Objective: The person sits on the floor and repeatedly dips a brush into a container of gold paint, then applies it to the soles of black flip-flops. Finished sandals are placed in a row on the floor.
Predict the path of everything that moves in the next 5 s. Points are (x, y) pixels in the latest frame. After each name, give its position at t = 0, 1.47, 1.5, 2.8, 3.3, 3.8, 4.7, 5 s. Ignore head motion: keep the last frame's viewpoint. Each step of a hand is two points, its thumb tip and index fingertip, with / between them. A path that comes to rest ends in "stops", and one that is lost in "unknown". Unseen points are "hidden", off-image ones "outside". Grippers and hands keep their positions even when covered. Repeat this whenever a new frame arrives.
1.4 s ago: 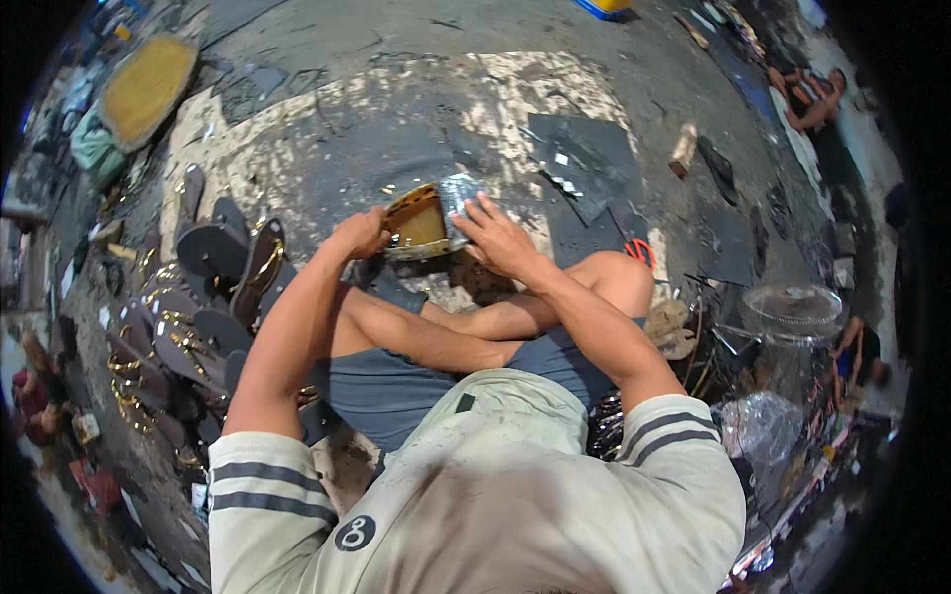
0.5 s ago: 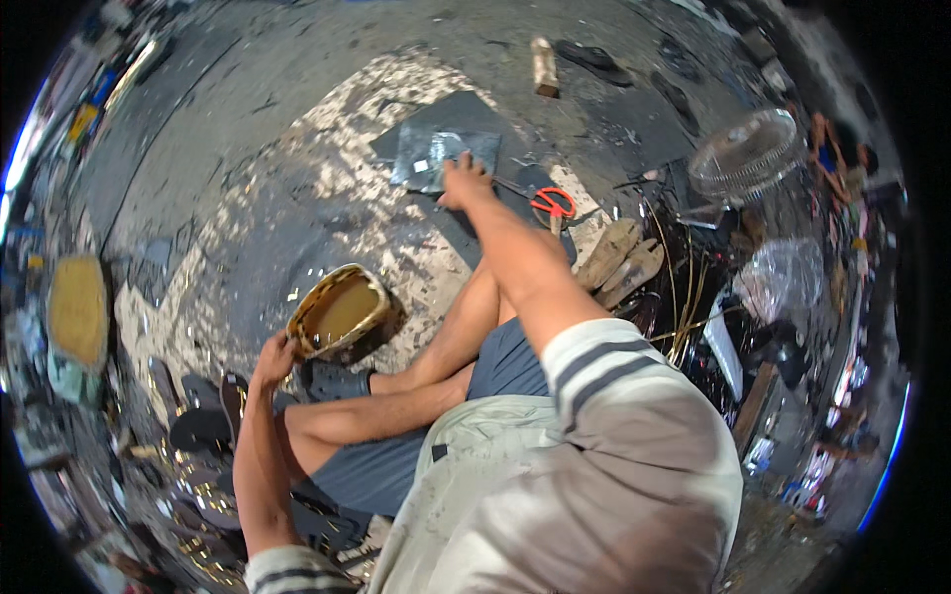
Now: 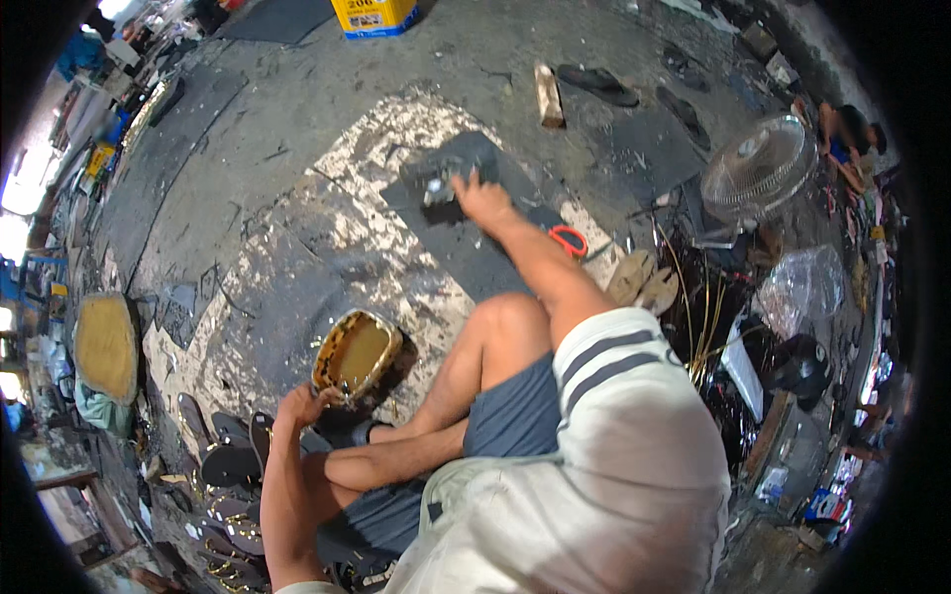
red-tipped wooden brush: hidden (605, 158) (616, 134) (379, 191) (286, 431) (296, 469) (352, 318) (346, 343)
black-soled flip-flop with gold straps: hidden (236, 578) (235, 571) (290, 504) (314, 493) (318, 495) (412, 489) (304, 489)
left hand: (330, 396)/(310, 387) (218, 580)/(219, 584) (212, 580)/(215, 588) (317, 511)/(255, 508) (271, 504)/(282, 472) (276, 515)/(282, 467) (373, 516)/(411, 476) (277, 517)/(293, 469)
right hand: (471, 196)/(457, 176) (608, 173)/(611, 164) (589, 154)/(590, 146) (366, 228)/(372, 204) (286, 463)/(282, 447) (306, 506)/(290, 482) (351, 340)/(355, 326) (356, 356)/(353, 340)

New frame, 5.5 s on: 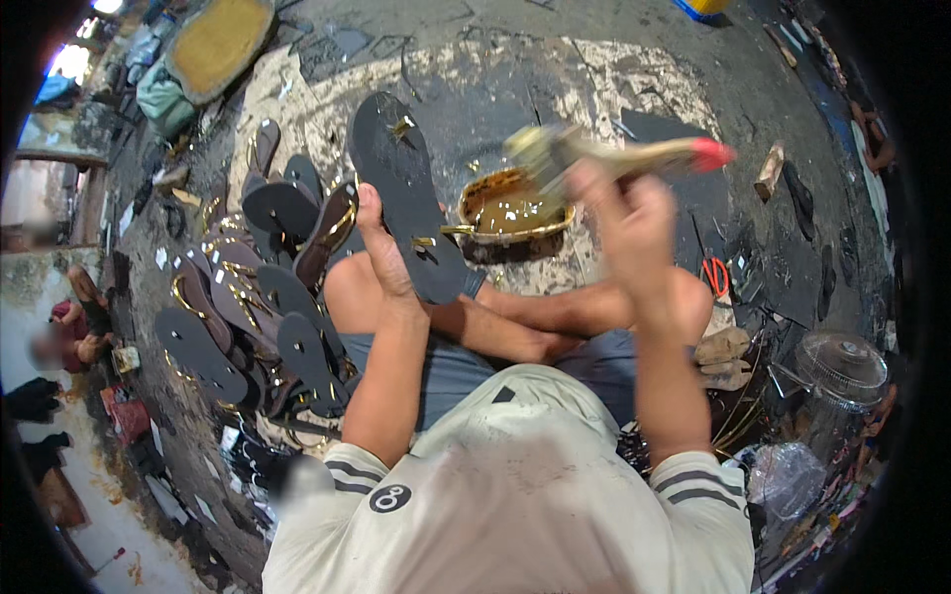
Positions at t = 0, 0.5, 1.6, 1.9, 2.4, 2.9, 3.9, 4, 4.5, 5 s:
red-tipped wooden brush: (617, 157) (501, 271) (500, 213) (712, 230) (709, 229) (536, 190) (512, 214) (481, 212) (482, 257) (580, 155)
black-soled flip-flop with gold straps: (407, 198) (398, 181) (406, 181) (491, 121) (549, 55) stops
black-soled flip-flop with gold straps: (278, 209) (278, 209) (278, 209) (278, 209) (278, 209) (238, 219) (401, 304) (430, 311) (434, 323) (402, 333)
left hand: (357, 191)/(409, 172) (337, 172)/(417, 153) (351, 170)/(407, 141) (461, 108)/(488, 102) (381, 88)/(358, 76) (220, 235)/(209, 227) (335, 273)/(397, 248) (351, 280)/(412, 236) (346, 301)/(424, 241) (321, 323)/(383, 257)
right hand: (576, 170)/(567, 165) (460, 298)/(463, 268) (467, 241)/(462, 213) (680, 229)/(678, 211) (702, 235)/(694, 229) (533, 207)/(547, 196) (475, 234)/(473, 208) (438, 250)/(446, 220) (438, 284)/(443, 248) (550, 174)/(554, 159)

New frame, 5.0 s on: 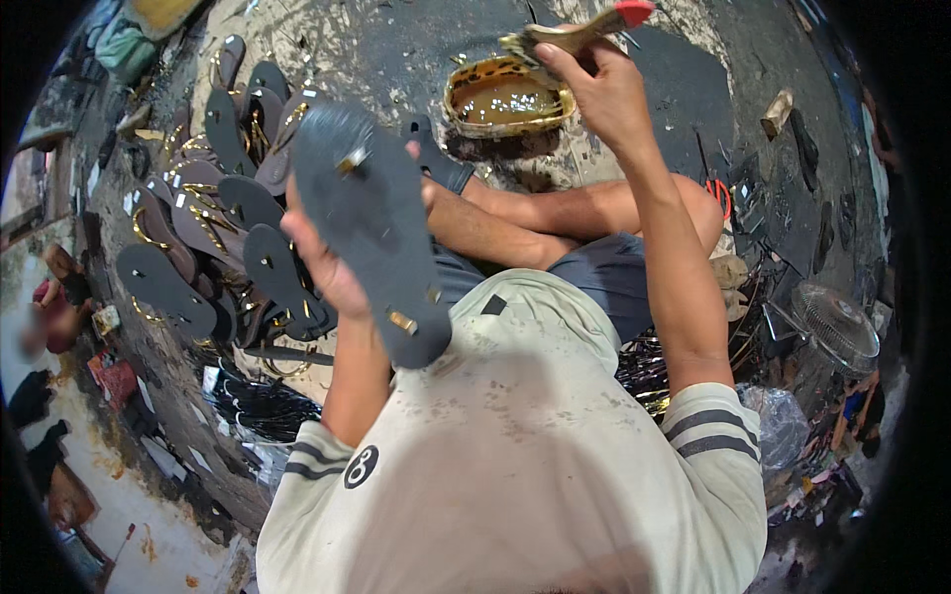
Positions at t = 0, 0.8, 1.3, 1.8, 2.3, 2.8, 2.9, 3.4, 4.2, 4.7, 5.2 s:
red-tipped wooden brush: (576, 33) (521, 44) (596, 75) (472, 47) (481, 153) (708, 143) (729, 139) (618, 65) (598, 96) (454, 91) (472, 123)
black-soled flip-flop with gold straps: (371, 230) (287, 233) (369, 68) (408, 61) (394, 45) outside outside stops
black-soled flip-flop with gold straps: (166, 293) (166, 293) (166, 293) (166, 293) (166, 293) (166, 293) (166, 293) (155, 287) (304, 201) (374, 190) (403, 201)
left hand: (273, 225)/(346, 144) (231, 246)/(289, 173) (304, 64)/(375, 24) (334, 65)/(400, 30) (337, 46)/(407, 23) outside outside (192, 248)/(166, 262) (344, 220)/(275, 177) (298, 151)/(357, 107) (318, 170)/(402, 111)
right hand: (541, 48)/(545, 38) (514, 64)/(517, 48) (547, 69)/(539, 67) (426, 79)/(417, 39) (450, 179)/(428, 143) (665, 143)/(675, 123) (700, 133)/(702, 118) (594, 74)/(594, 64) (606, 96)/(614, 78) (412, 110)/(415, 89) (418, 167)/(415, 131)

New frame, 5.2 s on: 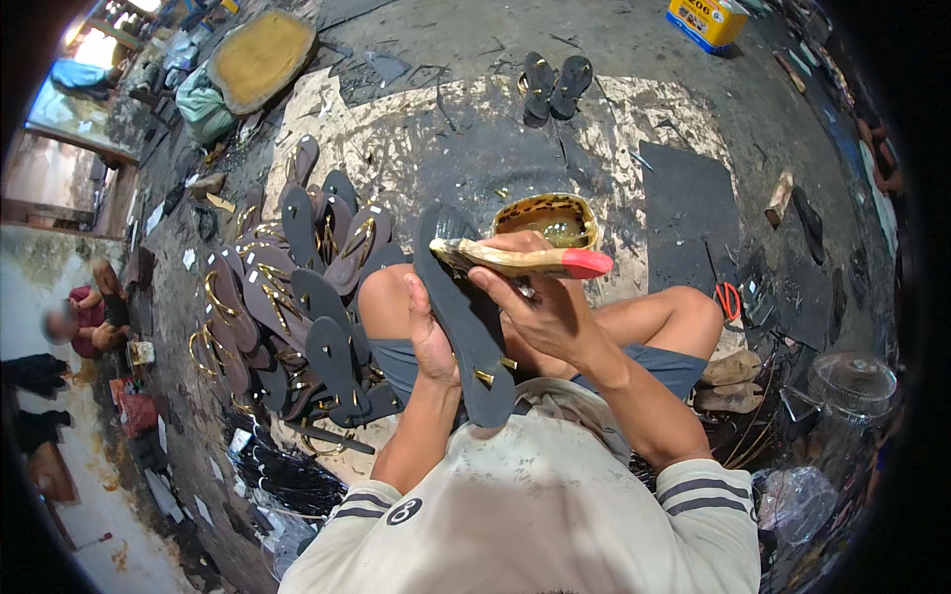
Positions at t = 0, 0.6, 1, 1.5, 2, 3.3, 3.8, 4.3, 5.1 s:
red-tipped wooden brush: (517, 261) (532, 189) (580, 172) (540, 222) (653, 184) (521, 208) (675, 245) (665, 211) (598, 180)
black-soled flip-flop with gold straps: (464, 315) (467, 334) (458, 366) (407, 278) (421, 223) (448, 206) (480, 81) (478, 65) (478, 65)
black-soled flip-flop with gold straps: hidden hidden hidden hidden hidden hidden hidden (258, 311) (377, 318)
left hand: (401, 281)/(466, 244) (408, 307)/(476, 267) (406, 379)/(468, 353) (359, 282)/(407, 239) (381, 213)/(425, 180) (404, 193)/(464, 168) (428, 91)/(451, 105) (287, 316)/(267, 318) (353, 319)/(354, 314)
right hand: (476, 291)/(477, 264) (517, 212)/(525, 201) (563, 185)/(565, 177) (556, 228)/(559, 219) (621, 180)/(615, 181) (492, 236)/(489, 209) (641, 258)/(647, 241) (649, 215)/(647, 207) (574, 198)/(577, 184)

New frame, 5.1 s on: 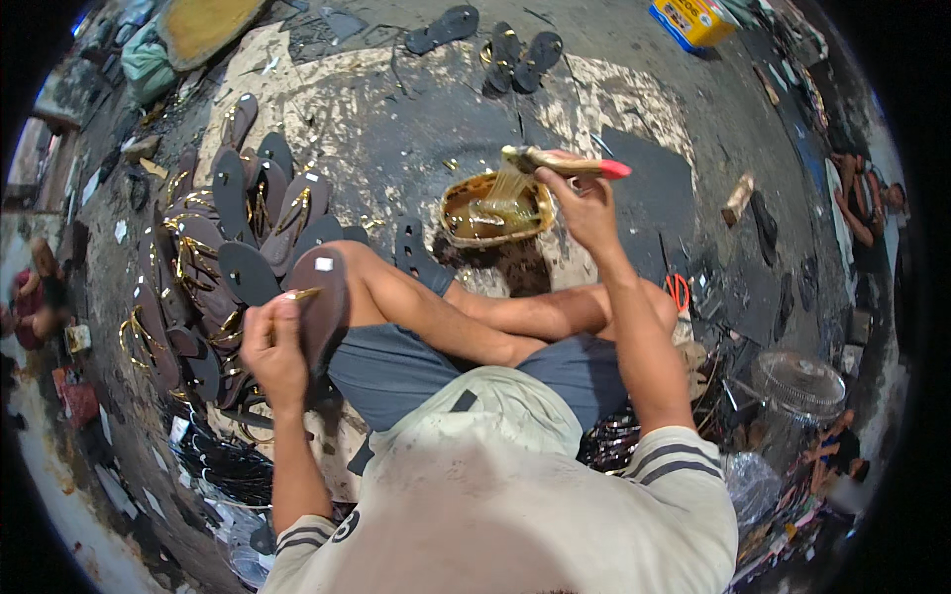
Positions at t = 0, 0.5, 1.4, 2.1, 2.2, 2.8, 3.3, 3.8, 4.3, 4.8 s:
red-tipped wooden brush: (565, 163) (627, 157) (488, 193) (608, 195) (620, 183) (492, 217) (509, 255) (697, 246) (495, 193) (625, 181)
black-soled flip-flop with gold straps: (315, 309) (356, 340) (428, 318) (382, 266) (378, 255) (468, 207) (461, 188) (586, 78) stops
black-soled flip-flop with gold straps: hidden (230, 242) (230, 242) (230, 242) (230, 242) (230, 242) (230, 242) (230, 242) (254, 216) (312, 244)
left hand: (287, 304)/(289, 296) (305, 246)/(360, 223) (343, 265)/(421, 228) (333, 270)/(399, 240) (331, 256)/(396, 230) (362, 188)/(421, 169) (383, 171)/(448, 161) (500, 70)/(486, 64) (236, 239)/(230, 217) (344, 283)/(300, 221)
right hand: (537, 180)/(540, 165) (589, 157)/(576, 153) (442, 228)/(447, 200) (587, 209)/(593, 199) (586, 198)/(591, 189) (452, 240)/(450, 210) (478, 272)/(479, 241) (668, 244)/(672, 225) (498, 210)/(507, 199) (605, 192)/(606, 189)

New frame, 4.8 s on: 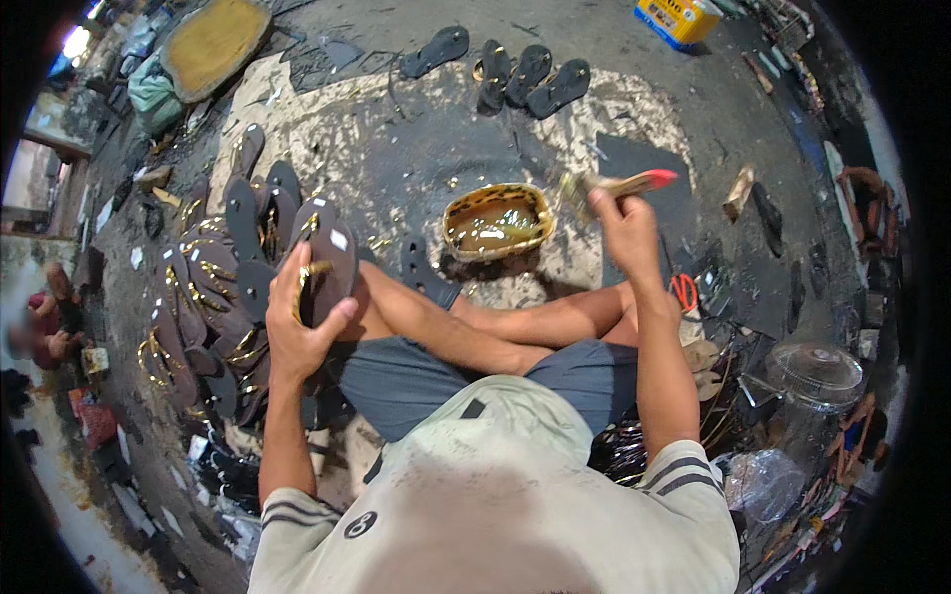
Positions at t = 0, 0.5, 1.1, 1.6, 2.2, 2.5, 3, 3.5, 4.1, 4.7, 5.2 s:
red-tipped wooden brush: (617, 186) (450, 198) (474, 209) (497, 194) (502, 240) (464, 296) (440, 203) (486, 294) (658, 247) (494, 214) (658, 176)
black-soled flip-flop with gold straps: (319, 264) (415, 314) (420, 306) (424, 373) (401, 214) (377, 219) (415, 233) (409, 210) (458, 66) stops
black-soled flip-flop with gold straps: hidden hidden hidden hidden hidden hidden hidden hidden hidden (229, 296) (341, 294)
left hand: (351, 299)/(308, 243) (361, 283)/(408, 246) (358, 274)/(421, 240) (375, 376)/(437, 350) (364, 217)/(419, 191) (337, 216)/(397, 198) (362, 223)/(413, 198) (378, 195)/(437, 193) (283, 173)/(259, 166) (225, 325)/(213, 307) (376, 316)/(317, 268)
right hand: (598, 198)/(599, 195) (422, 240)/(427, 210) (441, 240)/(446, 213) (497, 205)/(503, 196) (470, 254)/(473, 233) (438, 306)/(430, 283) (428, 261)/(414, 236) (466, 317)/(461, 293) (649, 253)/(641, 247) (497, 222)/(503, 207) (631, 184)/(632, 175)

